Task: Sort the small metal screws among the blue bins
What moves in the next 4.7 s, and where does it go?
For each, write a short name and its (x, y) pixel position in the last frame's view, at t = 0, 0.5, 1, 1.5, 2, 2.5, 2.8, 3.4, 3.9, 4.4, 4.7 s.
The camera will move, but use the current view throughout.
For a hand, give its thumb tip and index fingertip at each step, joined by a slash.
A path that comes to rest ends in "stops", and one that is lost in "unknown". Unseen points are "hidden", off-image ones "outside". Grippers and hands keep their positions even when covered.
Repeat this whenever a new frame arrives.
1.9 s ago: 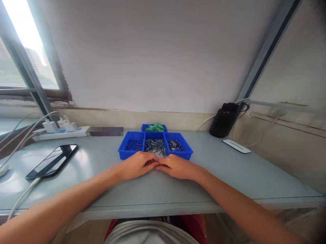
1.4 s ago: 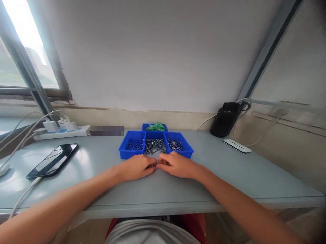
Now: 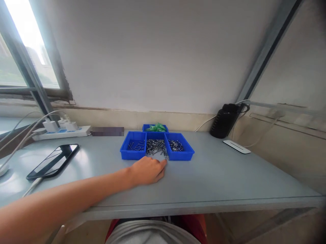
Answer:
left hand: (164, 170)/(164, 166) (164, 169)/(162, 165) (163, 164)/(160, 163) (161, 160)/(160, 159) (160, 162)/(155, 162) (155, 163)/(153, 162) (156, 163)/(154, 163) (157, 167)/(156, 168) (159, 165)/(158, 165) (157, 166)/(157, 167) (160, 165)/(163, 165)

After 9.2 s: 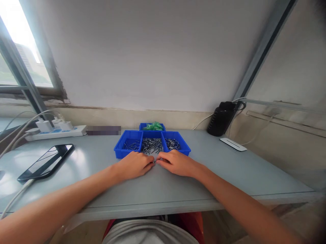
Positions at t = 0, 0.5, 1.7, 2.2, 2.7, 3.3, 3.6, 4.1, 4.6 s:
left hand: (153, 164)/(149, 166) (156, 164)/(153, 165) (155, 166)/(151, 167) (152, 163)/(149, 164) (153, 162)/(149, 164) (153, 161)/(150, 163) (157, 167)/(159, 165) (153, 164)/(150, 166) (153, 164)/(148, 164)

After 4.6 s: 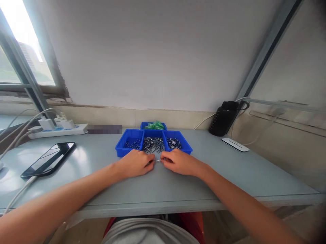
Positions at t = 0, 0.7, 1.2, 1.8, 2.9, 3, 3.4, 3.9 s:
right hand: (164, 161)/(163, 165) (160, 165)/(163, 169) (162, 164)/(165, 166) (164, 161)/(164, 164) (162, 159)/(168, 166) (162, 158)/(167, 165) (161, 161)/(162, 163) (163, 156)/(170, 164)

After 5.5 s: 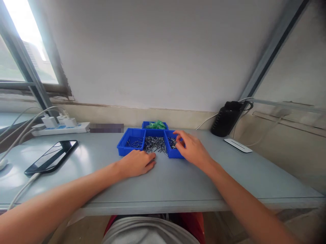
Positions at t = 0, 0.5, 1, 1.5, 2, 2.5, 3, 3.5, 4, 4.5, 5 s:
small metal screw: hidden hidden (158, 161) (160, 155) (160, 155) (160, 157) (162, 155) stops
right hand: (177, 142)/(172, 136) (162, 162)/(163, 150) (163, 162)/(163, 161) (164, 159)/(167, 160) (166, 157)/(169, 158) (164, 158)/(167, 159) (165, 158)/(168, 158) stops

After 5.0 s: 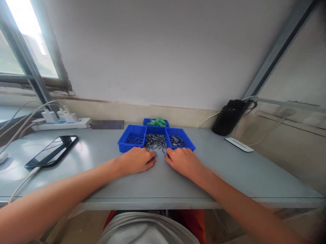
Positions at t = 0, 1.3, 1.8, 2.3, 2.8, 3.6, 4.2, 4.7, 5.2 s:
small metal screw: (164, 152) (164, 152) (164, 152) (164, 152) (164, 152) (164, 152) (158, 159) (161, 157) (163, 152)
left hand: (155, 161)/(152, 160) (155, 161)/(152, 159) (155, 161)/(152, 160) (155, 161)/(152, 159) (155, 161)/(152, 159) (155, 161)/(152, 159) (155, 160)/(151, 159) (157, 158)/(155, 157) (158, 154)/(152, 155)
right hand: (167, 154)/(170, 155) (167, 154)/(170, 156) (167, 154)/(171, 156) (167, 154)/(170, 155) (167, 154)/(170, 155) (167, 154)/(170, 155) (164, 160)/(166, 161) (165, 159)/(165, 160) (167, 152)/(166, 157)

